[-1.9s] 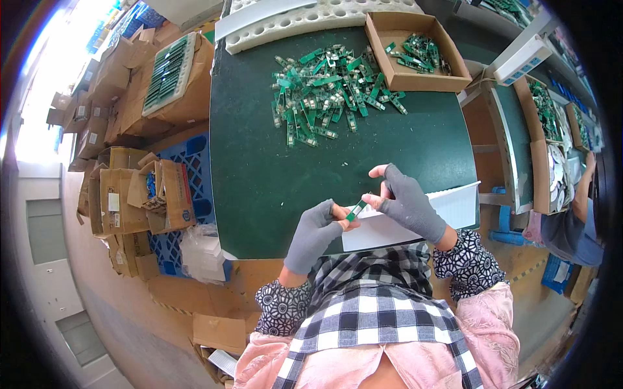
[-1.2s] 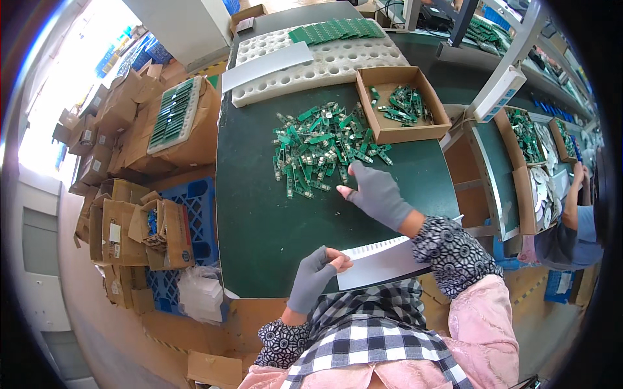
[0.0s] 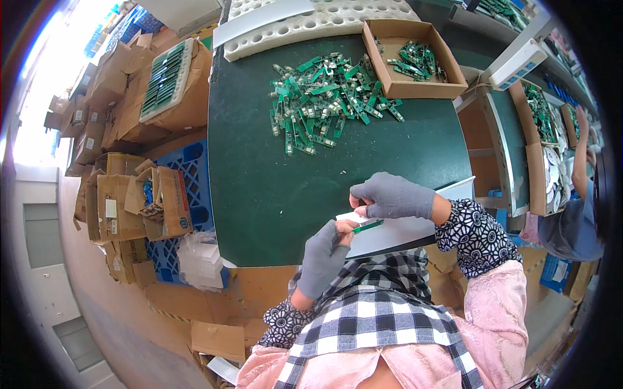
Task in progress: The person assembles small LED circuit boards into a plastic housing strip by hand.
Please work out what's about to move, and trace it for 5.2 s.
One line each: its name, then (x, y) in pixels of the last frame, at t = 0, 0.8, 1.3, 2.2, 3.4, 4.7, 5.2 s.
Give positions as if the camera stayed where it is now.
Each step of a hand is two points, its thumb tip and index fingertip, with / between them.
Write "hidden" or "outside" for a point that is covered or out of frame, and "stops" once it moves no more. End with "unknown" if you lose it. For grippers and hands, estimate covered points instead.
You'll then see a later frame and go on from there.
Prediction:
white label sheet: (407, 221) (411, 211) (412, 205) (411, 203) (404, 213) (409, 207) (409, 216)
small green circuit board: (367, 227) (360, 222) (353, 218) (353, 217) hidden hidden hidden
small green circuit board: (324, 141) (324, 141) (324, 141) (324, 141) (340, 164) (364, 238) (363, 237)
left hand: (350, 236)/(350, 233) (342, 227)/(347, 229) (341, 226)/(346, 224) (342, 225)/(345, 220) (344, 227)/(350, 222) (350, 250)/(346, 245) (351, 248)/(347, 244)
right hand: (359, 213)/(362, 208) (375, 214)/(374, 217) (363, 220)/(364, 218) (362, 216)/(365, 213) (358, 169)/(360, 166) (361, 210)/(362, 206) (357, 222)/(360, 215)

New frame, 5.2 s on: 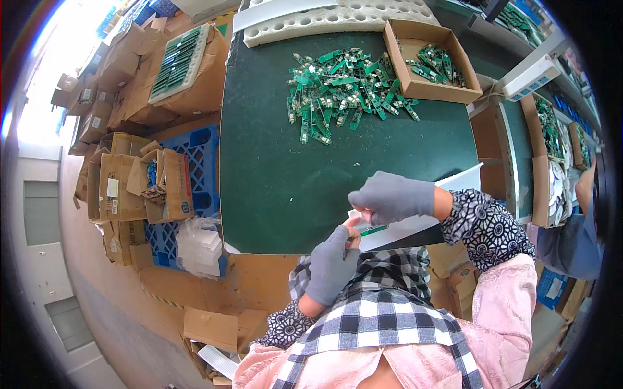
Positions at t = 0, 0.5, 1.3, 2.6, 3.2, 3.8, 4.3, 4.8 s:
small green circuit board: (372, 230) (362, 223) (360, 224) hidden hidden hidden hidden hidden
small green circuit board: (321, 138) (321, 138) (321, 138) (323, 141) (370, 219) (371, 228) (373, 228) (365, 222)
left hand: (357, 241)/(354, 237) (351, 233)/(353, 232) (348, 232)/(350, 233) (349, 230)/(355, 224) (349, 228)/(354, 224) (351, 235)/(355, 234) (353, 236)/(355, 235) (350, 230)/(354, 229)
right hand: (366, 216)/(369, 208) (377, 221)/(380, 222) (371, 224)/(375, 222) (328, 152)/(338, 138) (390, 216)/(392, 215) (371, 209)/(373, 205) (364, 213)/(362, 207) (380, 221)/(381, 221)

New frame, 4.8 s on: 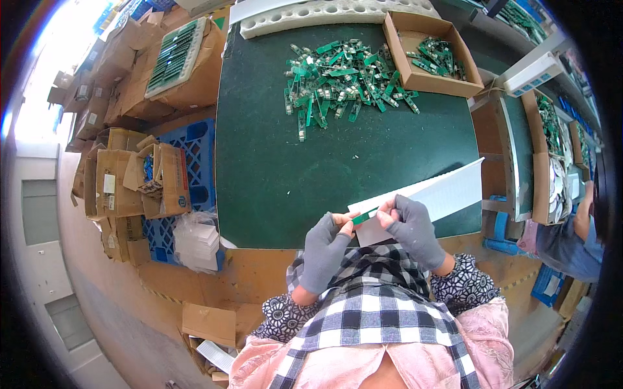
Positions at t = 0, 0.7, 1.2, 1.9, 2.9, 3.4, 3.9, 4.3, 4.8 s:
white label sheet: (419, 201) (418, 201) (422, 201) (419, 204) (416, 208) (418, 212) (423, 221) stops
small green circuit board: (302, 128) (302, 128) (302, 128) (302, 131) (371, 222) (372, 222) (368, 220) (362, 216) (360, 217)
right hand: (379, 216)/(381, 215) (372, 221)/(376, 218) (384, 209)/(386, 208) (299, 146)/(314, 135) (379, 212)/(382, 206) (359, 209)/(355, 201) (368, 214)/(370, 205) (373, 224)/(377, 224) (371, 222)/(374, 224)

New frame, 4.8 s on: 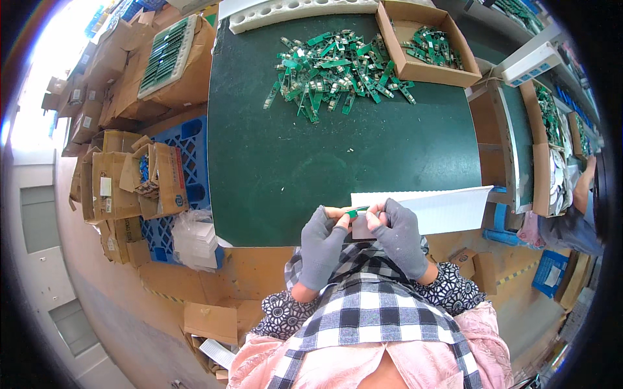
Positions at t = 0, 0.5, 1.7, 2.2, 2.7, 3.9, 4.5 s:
white label sheet: (422, 212) (422, 212) (423, 208) (402, 188) (358, 213) (365, 208) (387, 186)
small green circuit board: hidden hidden hidden hidden hidden (391, 193) (403, 202)
left hand: (345, 218)/(347, 216) (345, 217)/(347, 217) (343, 219)/(345, 217) (342, 197)/(338, 195) (399, 273)/(405, 258) (368, 193)/(368, 191) (379, 209)/(380, 205)
right hand: (368, 217)/(372, 218) (368, 217)/(373, 217) (378, 209)/(381, 208) (430, 158)/(430, 147) (429, 228)/(406, 209) (411, 198)/(403, 194) (435, 189)/(436, 178)

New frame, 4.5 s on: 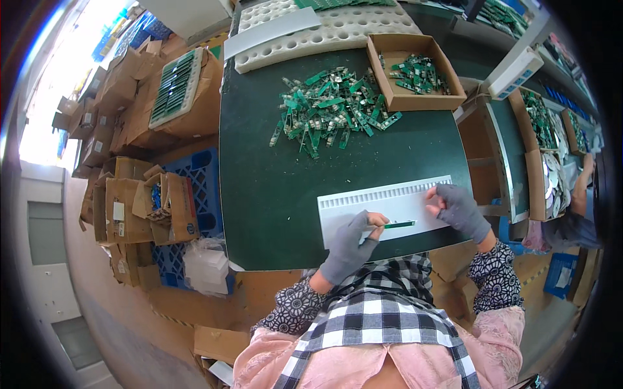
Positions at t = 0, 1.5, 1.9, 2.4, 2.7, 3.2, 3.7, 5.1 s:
white label sheet: (386, 211) (403, 208) stops
small green circuit board: (398, 225) (351, 220) (347, 224) (348, 224) (347, 226) (355, 220) hidden hidden
small green circuit board: (390, 121) (390, 121) (390, 121) (390, 121) (390, 121) (390, 121) (386, 124) (352, 227)
left hand: (377, 232)/(377, 228) (334, 231)/(340, 232) (336, 230)/(340, 232) (337, 231)/(340, 232) (337, 232)/(340, 233) (337, 230)/(342, 232) (353, 228)/(360, 225) (341, 239)/(346, 237)
right hand: (430, 210)/(430, 200) (376, 213)/(377, 216) (356, 227)/(361, 224) (356, 225)/(363, 223) (356, 226)/(362, 223) (359, 220)/(364, 214) (393, 129)/(394, 118) (377, 215)/(376, 210)

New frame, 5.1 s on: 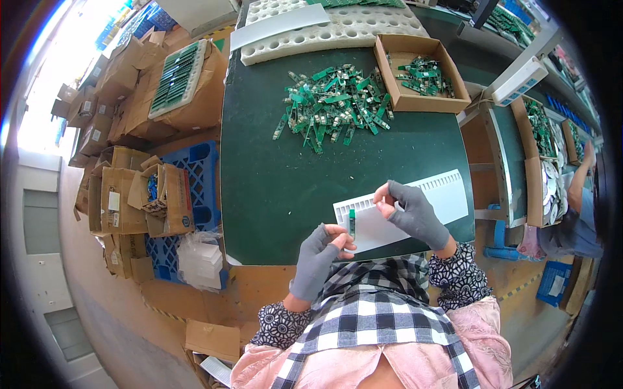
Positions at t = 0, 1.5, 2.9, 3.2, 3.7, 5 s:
left hand: (340, 236)/(345, 234) (368, 271)/(365, 263) (346, 231)/(348, 233) (346, 233)/(348, 233) (346, 231)/(348, 232) (358, 201)/(360, 195)
right hand: (378, 213)/(377, 208) (351, 226)/(350, 223) (368, 230)/(372, 229) (366, 231)/(371, 230) (365, 228)/(371, 224) (400, 203)/(394, 209)

